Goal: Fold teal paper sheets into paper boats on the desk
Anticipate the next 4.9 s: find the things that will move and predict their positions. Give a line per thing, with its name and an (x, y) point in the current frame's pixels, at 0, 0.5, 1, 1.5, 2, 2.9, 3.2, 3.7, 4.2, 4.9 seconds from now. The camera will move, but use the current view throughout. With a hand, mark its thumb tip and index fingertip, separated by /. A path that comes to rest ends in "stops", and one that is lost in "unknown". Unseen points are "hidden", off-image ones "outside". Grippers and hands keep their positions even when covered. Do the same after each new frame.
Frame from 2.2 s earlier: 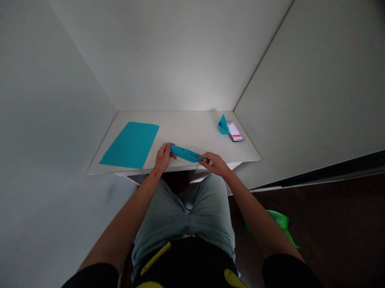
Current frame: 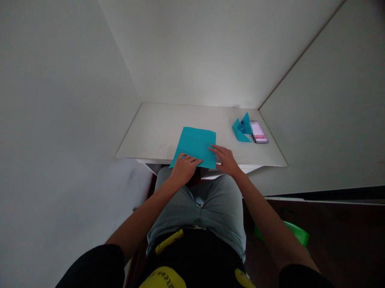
teal paper sheet: (196, 147) (201, 145) (207, 130) (204, 142) (202, 154) (201, 152) (201, 151) (194, 151) stops
left hand: (195, 165)/(202, 162) (185, 164)/(183, 147) (190, 131)/(189, 133) (186, 142)/(186, 142) (181, 141)/(187, 141) (200, 152)/(195, 139) (194, 151)/(188, 137) (194, 149)/(184, 136) (193, 147)/(185, 138) (194, 149)/(186, 139)
right hand: (215, 162)/(209, 150) (216, 154)/(211, 152) (226, 136)/(226, 136) (220, 143)/(221, 145) (224, 145)/(218, 144) (215, 147)/(214, 142) (216, 144)/(216, 137) (206, 154)/(201, 150) stops

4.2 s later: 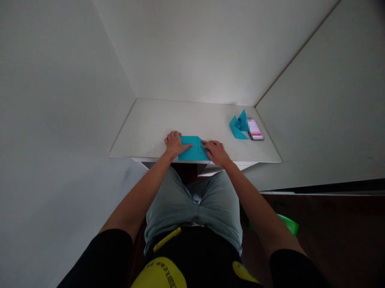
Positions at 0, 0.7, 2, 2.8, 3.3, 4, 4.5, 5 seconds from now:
teal paper sheet: (193, 148) (193, 148) (200, 144) (200, 143) (199, 147) (196, 153) (199, 152) (199, 151)
left hand: (190, 145)/(182, 136) (191, 147)/(183, 137) (190, 141)/(186, 134) (186, 136)/(185, 139) (187, 138)/(185, 138) (191, 146)/(190, 141) (200, 159)/(199, 145) (197, 149)/(200, 139)
right hand: (206, 152)/(201, 148) (205, 151)/(201, 147) (216, 139)/(216, 138) (217, 139)/(220, 142) (214, 141)/(217, 144) (205, 148)/(200, 142) (201, 153)/(198, 145) (203, 151)/(198, 143)

